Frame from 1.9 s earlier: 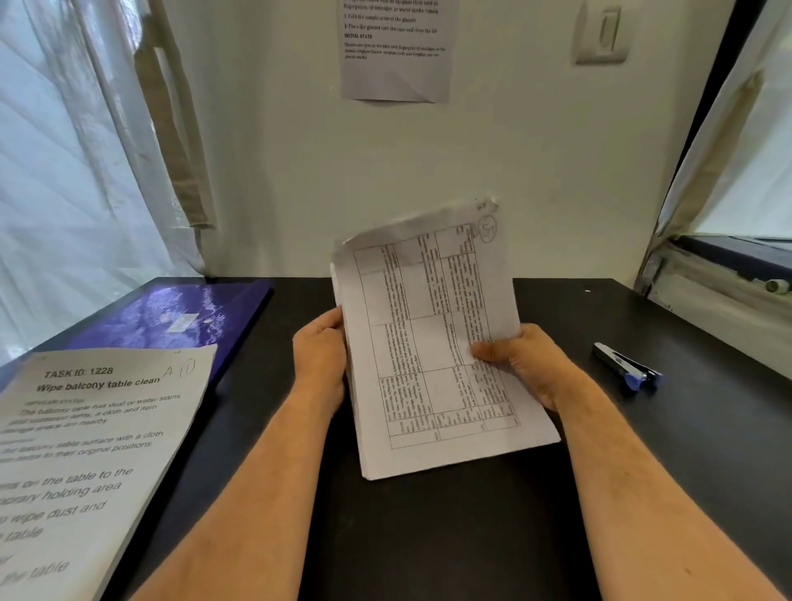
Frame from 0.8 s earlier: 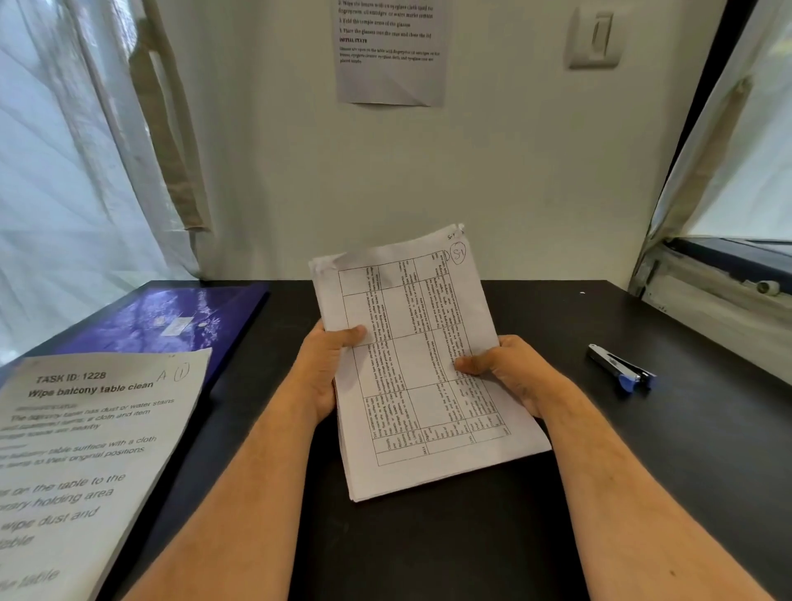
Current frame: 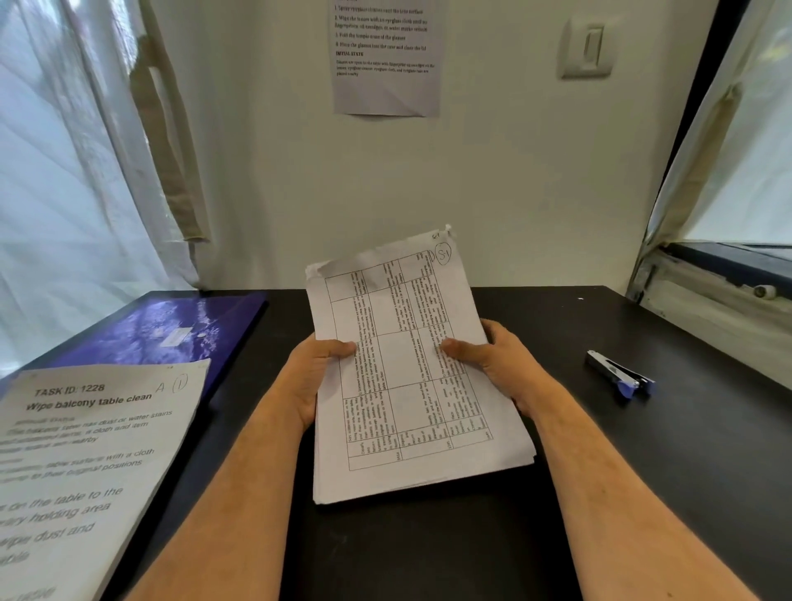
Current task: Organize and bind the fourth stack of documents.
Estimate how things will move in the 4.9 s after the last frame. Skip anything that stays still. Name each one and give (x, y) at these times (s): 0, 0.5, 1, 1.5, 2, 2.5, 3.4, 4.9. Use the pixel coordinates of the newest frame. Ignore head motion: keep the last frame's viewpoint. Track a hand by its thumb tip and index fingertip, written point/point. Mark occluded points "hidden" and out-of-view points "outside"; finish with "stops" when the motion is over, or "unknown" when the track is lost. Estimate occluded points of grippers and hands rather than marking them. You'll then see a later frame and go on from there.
stack of papers with printed table: (408, 363) (411, 368) (399, 255) (406, 279) (409, 282) (426, 360) (411, 446) (472, 452)
left hand: (355, 354)/(360, 335) (371, 366)/(371, 356) (361, 274)/(342, 249) (370, 299)/(368, 284) (372, 316)/(371, 301) (387, 378)/(393, 369) (357, 347)/(365, 323) (423, 358)/(434, 327)
right hand: (444, 348)/(459, 331) (445, 353)/(445, 339) (440, 306)/(450, 276) (445, 301)/(455, 279) (444, 322)/(449, 301) (473, 328)/(467, 332) (455, 332)/(444, 350) (507, 330)/(505, 339)

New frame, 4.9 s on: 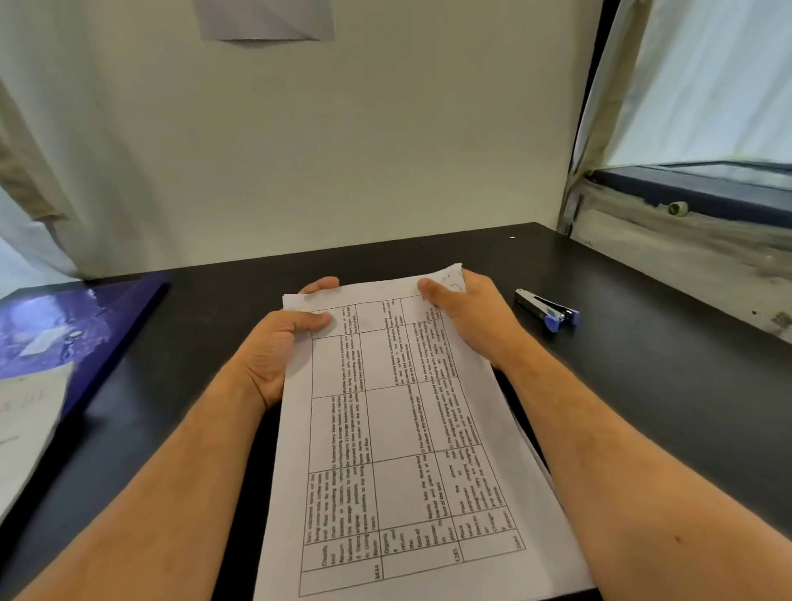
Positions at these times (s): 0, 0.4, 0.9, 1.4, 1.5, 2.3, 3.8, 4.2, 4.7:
small blue and silver stapler: (547, 310) (547, 310) (547, 310) (547, 310) (547, 310) (485, 302) (454, 277) (460, 278) (463, 269)
left hand: (335, 323)/(345, 287) (324, 319)/(326, 286) (407, 251)/(411, 240) (418, 295)/(437, 289) (411, 295)/(426, 286) (415, 304)/(440, 299) (422, 304)/(430, 287) (426, 306)/(435, 289) (447, 287)/(440, 283)
right hand: (423, 280)/(423, 290) (425, 290)/(419, 303) (428, 297)/(421, 312) (443, 296)/(442, 313) (470, 284)/(468, 299) (479, 305)/(487, 302) (442, 276)/(445, 287) (448, 276)/(453, 282) (453, 267)/(459, 279)

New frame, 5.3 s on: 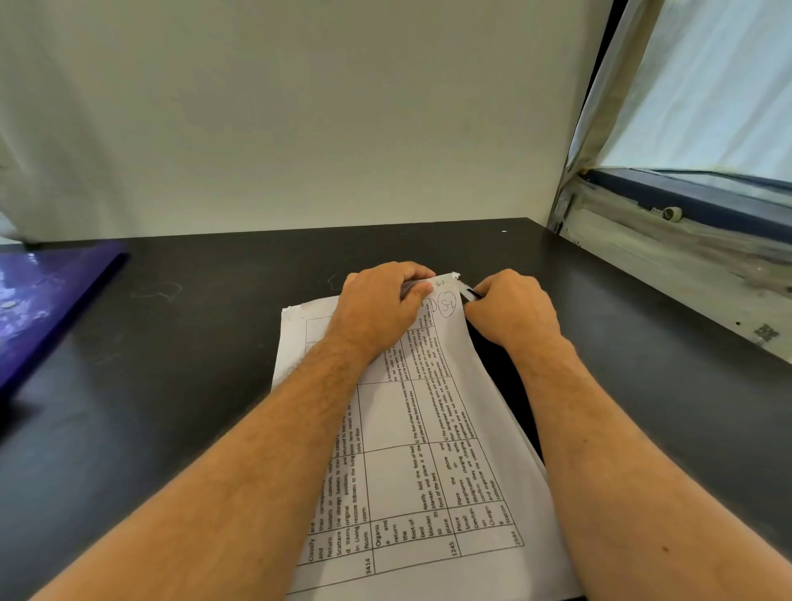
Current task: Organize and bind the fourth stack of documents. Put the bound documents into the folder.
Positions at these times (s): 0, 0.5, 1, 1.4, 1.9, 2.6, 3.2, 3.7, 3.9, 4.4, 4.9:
stack of papers with printed table: (396, 415) (392, 413) (360, 372) (85, 448) outside outside outside (258, 373) (364, 375) (381, 394) (376, 371)
stack of task instruction sheets: hidden outside outside outside outside outside outside (263, 595) (237, 513) (367, 560) (366, 505)
left hand: (433, 282)/(432, 272) (424, 270)/(426, 264) (306, 312)/(235, 278) (43, 362)/(46, 349) outside outside outside (174, 328)/(194, 321) (270, 329)/(282, 334) (274, 339)/(276, 348) (277, 311)/(278, 296)
right hand: (469, 303)/(471, 307) (437, 276)/(432, 281) (425, 294)/(414, 292) (282, 341)/(261, 326) outside outside outside (335, 300)/(342, 280) (402, 312)/(403, 301) (422, 317)/(423, 310) (429, 310)/(421, 305)

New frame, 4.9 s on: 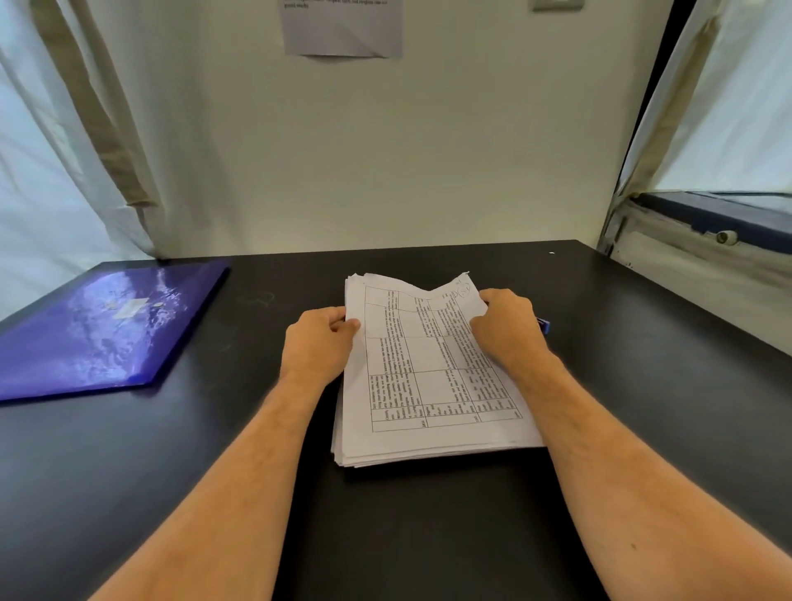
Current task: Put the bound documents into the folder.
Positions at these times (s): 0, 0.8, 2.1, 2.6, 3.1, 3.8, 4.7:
stack of papers with printed table: (433, 366) (447, 356) stops
stack of task instruction sheets: (427, 457) (447, 465) stops
purple plastic envelope folder: (101, 325) (80, 329) (185, 377) (193, 374) (191, 388) (181, 390) (131, 416)
left hand: (353, 315)/(353, 304) (194, 345)/(186, 319) (250, 355)/(258, 349) (261, 368)/(256, 347) (239, 364)/(260, 348) (290, 363)/(250, 350) (287, 367)/(325, 346)
right hand: (478, 321)/(470, 316) (262, 344)/(244, 315) (266, 372)/(268, 341) (263, 356)/(276, 351) (251, 359)/(277, 348) (331, 319)/(339, 301) (363, 312)/(361, 295)

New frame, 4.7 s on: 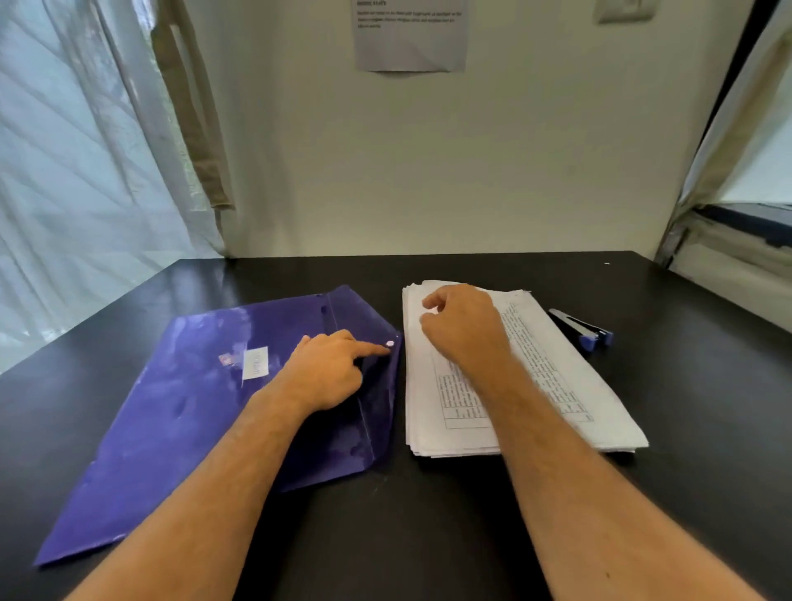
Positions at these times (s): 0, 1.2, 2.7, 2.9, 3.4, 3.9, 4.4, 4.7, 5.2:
stack of papers with printed table: (514, 362) (491, 371) (400, 319) (405, 334) (411, 342) (401, 330) (383, 335) (345, 348) (314, 370)
purple plastic envelope folder: (223, 397) (229, 387) (228, 371) (220, 372) (209, 369) (209, 362) (210, 367) (224, 377) (237, 380)
left hand: (357, 362)/(390, 344) (408, 331)/(410, 327) (335, 329)/(328, 335) (354, 326)/(343, 326) (298, 311)/(305, 298) (319, 300)/(330, 292) (316, 298)/(326, 293) (323, 303)/(325, 300) (330, 305)/(326, 306)
right hand: (429, 314)/(427, 297) (534, 317)/(525, 291) (447, 313)/(437, 287) (447, 328)/(440, 303) (460, 337)/(445, 314) (445, 314)/(434, 278) (428, 317)/(419, 295) (374, 314)/(373, 309) (358, 352)/(344, 344)

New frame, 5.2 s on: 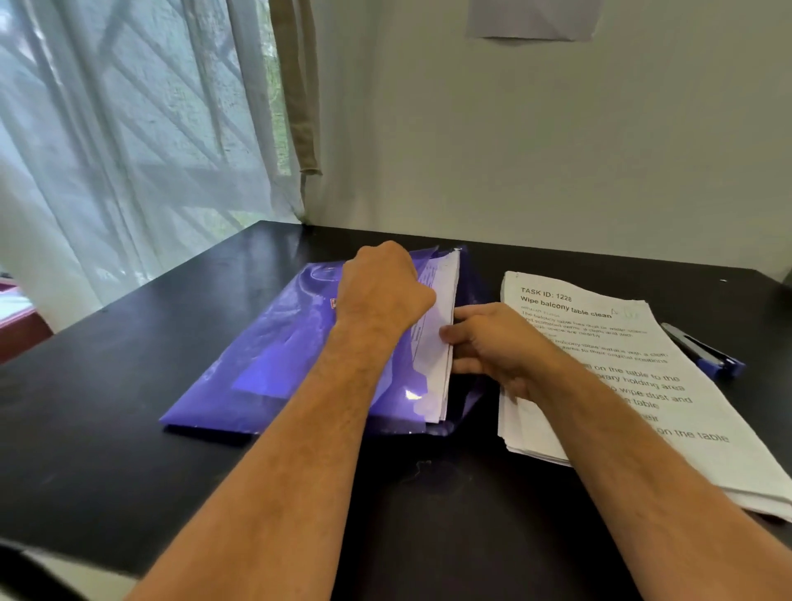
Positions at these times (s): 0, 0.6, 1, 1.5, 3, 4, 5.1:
stack of papers with printed table: (396, 347) (319, 339) (316, 341) (332, 338) hidden hidden hidden
stack of task instruction sheets: (613, 378) (613, 378) (613, 378) (613, 378) (580, 381) (588, 385) (592, 391)
purple plastic envelope folder: (316, 344) (326, 342) (326, 344) (334, 345) (342, 330) stops
left hand: (419, 282)/(414, 283) (426, 283)/(419, 279) (425, 282)/(420, 278) (457, 285)/(465, 284) (527, 274)/(510, 250) (531, 282)/(521, 247) (589, 286)/(601, 283)
right hand: (442, 337)/(429, 326) (424, 330)/(410, 319) (424, 327)/(411, 321) (508, 303)/(495, 288) (665, 339)/(662, 331) (678, 340)/(675, 349) (669, 326)/(661, 308)

